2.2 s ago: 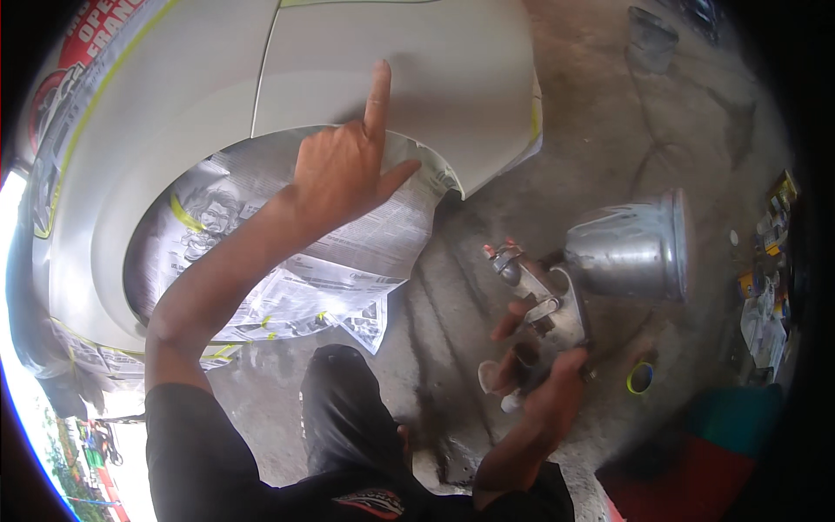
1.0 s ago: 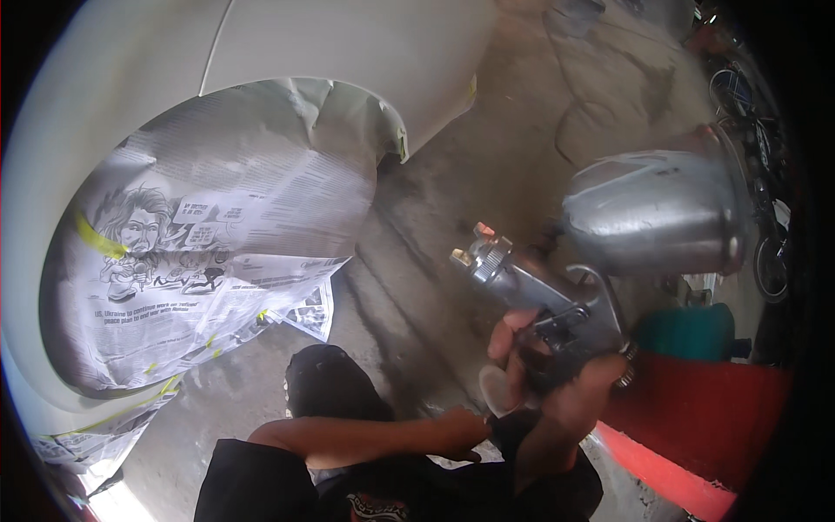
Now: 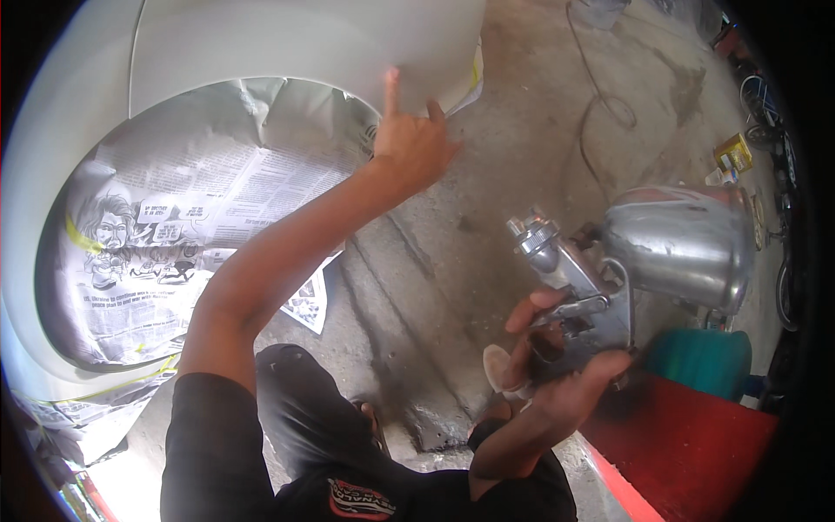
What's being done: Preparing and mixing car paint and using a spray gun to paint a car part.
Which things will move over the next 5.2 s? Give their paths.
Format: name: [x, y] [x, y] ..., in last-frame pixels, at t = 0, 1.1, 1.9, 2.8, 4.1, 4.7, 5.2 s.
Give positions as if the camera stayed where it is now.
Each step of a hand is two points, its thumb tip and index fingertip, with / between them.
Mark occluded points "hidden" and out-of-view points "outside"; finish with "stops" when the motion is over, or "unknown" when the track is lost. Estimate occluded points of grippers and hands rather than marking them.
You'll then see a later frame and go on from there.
silver paint spray gun with metal cup: [600, 287] [566, 283] [564, 284] [567, 280] [473, 285] [435, 299] [445, 338]
left hand: [455, 149]/[428, 104] [473, 179]/[446, 117] [482, 182]/[452, 125] [424, 162]/[397, 76] [404, 177]/[385, 139] [424, 159]/[376, 123] [449, 162]/[397, 112]
right hand: [639, 367]/[543, 297] [613, 355]/[514, 300] [610, 349]/[513, 301] [608, 346]/[512, 297] [456, 323]/[440, 283] [405, 344]/[408, 305] [423, 384]/[419, 341]

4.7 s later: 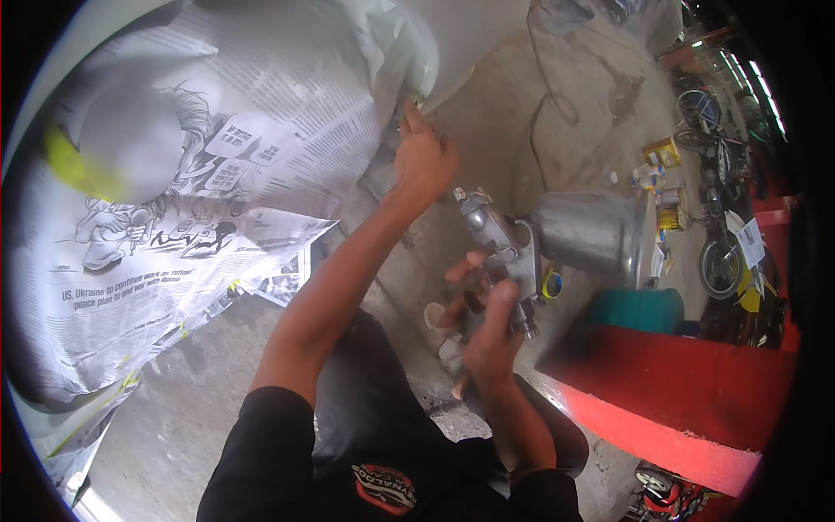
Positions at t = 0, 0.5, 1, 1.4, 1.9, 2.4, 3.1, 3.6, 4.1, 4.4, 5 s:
silver paint spray gun with metal cup: [519, 248] [528, 278] [526, 270] [563, 237] [549, 246] [522, 247] [496, 261] [461, 251] [476, 304] [470, 299] [459, 320]
left hand: [444, 137]/[401, 97] [468, 143]/[425, 91] [457, 135]/[409, 90] [418, 235]/[404, 223] [450, 294]/[440, 292] [452, 285]/[440, 281] [397, 302]/[386, 295] [390, 309]/[381, 309] [358, 318]/[362, 309] [345, 327]/[364, 318] [348, 310]/[362, 302]
right hand: [515, 282]/[475, 259] [527, 312]/[487, 288] [536, 303]/[490, 284] [585, 266]/[520, 252] [558, 269]/[503, 261] [531, 275]/[481, 261] [486, 303]/[442, 263] [427, 273]/[424, 244] [429, 324]/[399, 282] [436, 335]/[397, 289] [436, 380]/[403, 310]

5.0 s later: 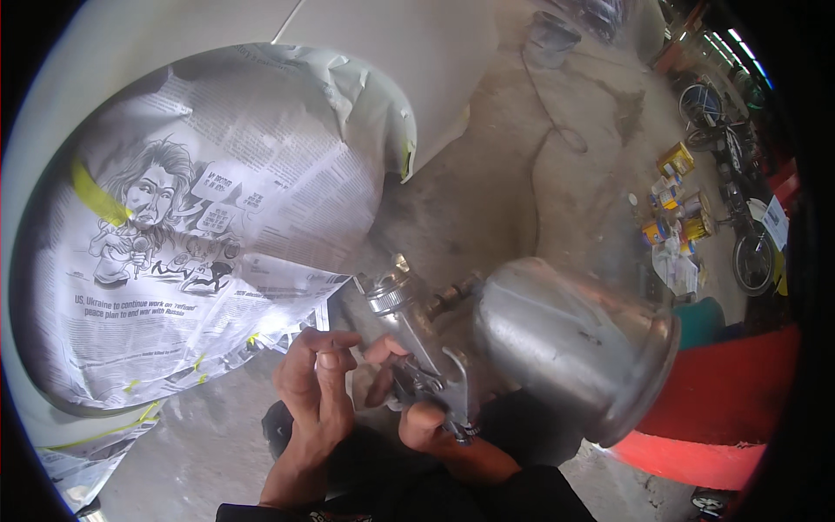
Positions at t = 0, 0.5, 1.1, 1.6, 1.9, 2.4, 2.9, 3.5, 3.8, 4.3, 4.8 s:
silver paint spray gun with metal cup: [441, 355] [464, 327] [511, 304] [528, 296] [530, 294] [530, 293] [533, 290] stops
left hand: [327, 347]/[350, 344] [377, 314]/[371, 312] [386, 124]/[382, 139] [366, 82]/[378, 108] [365, 84]/[381, 111] [399, 140]/[354, 108] [411, 139]/[351, 90] [420, 144]/[391, 133] [392, 112]/[361, 106] [399, 157]/[376, 95] [428, 187]/[418, 123]
right hand: [412, 416]/[386, 349] [487, 410]/[416, 338] [518, 363]/[472, 316] [587, 363]/[483, 300] [594, 362]/[484, 299] [591, 357]/[480, 299] [591, 354]/[486, 298] [589, 348]/[487, 294] [580, 354]/[488, 295] [588, 353]/[488, 297] [585, 349]/[489, 299]

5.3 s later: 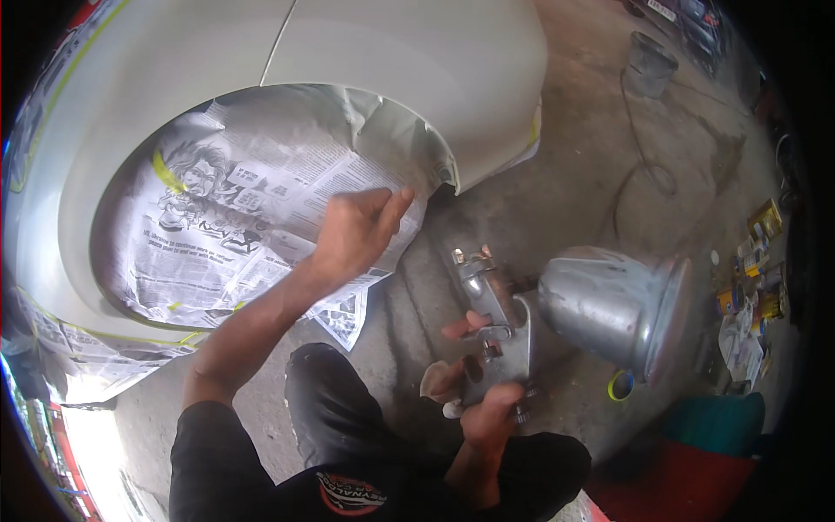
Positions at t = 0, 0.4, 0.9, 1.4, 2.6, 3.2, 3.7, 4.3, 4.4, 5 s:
silver paint spray gun with metal cup: [506, 313] [497, 317] [478, 325] [486, 324] [506, 341] [514, 327] [597, 289] [563, 339] [625, 301] [611, 252]
left hand: [403, 205]/[391, 206] [336, 378]/[322, 344] [360, 227]/[381, 173] [384, 206]/[414, 135] [427, 374]/[420, 367] [459, 388]/[466, 361] [453, 397]/[464, 366] [467, 395]/[478, 367] [457, 395]/[470, 363] [460, 394]/[474, 361]
right hand: [524, 399]/[475, 316] [505, 401]/[472, 325] [472, 398]/[450, 332] [502, 409]/[449, 334] [549, 433]/[460, 351] [594, 456]/[451, 338] [638, 386]/[528, 316] [618, 447]/[475, 365] [655, 418]/[522, 347] [677, 377]/[537, 284]

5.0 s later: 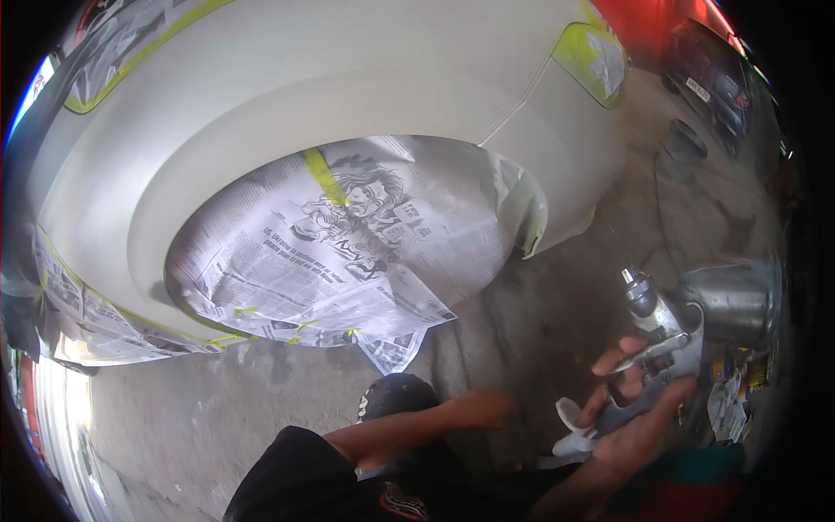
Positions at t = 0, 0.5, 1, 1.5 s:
silver paint spray gun with metal cup: [676, 326] [609, 379] [686, 316] [630, 349]
left hand: [497, 431]/[511, 404] [500, 429]/[509, 409] [500, 430]/[509, 409] [489, 438]/[489, 427]
right hand: [701, 384]/[632, 341] [659, 451]/[571, 391] [711, 399]/[623, 347] [679, 391]/[564, 395]

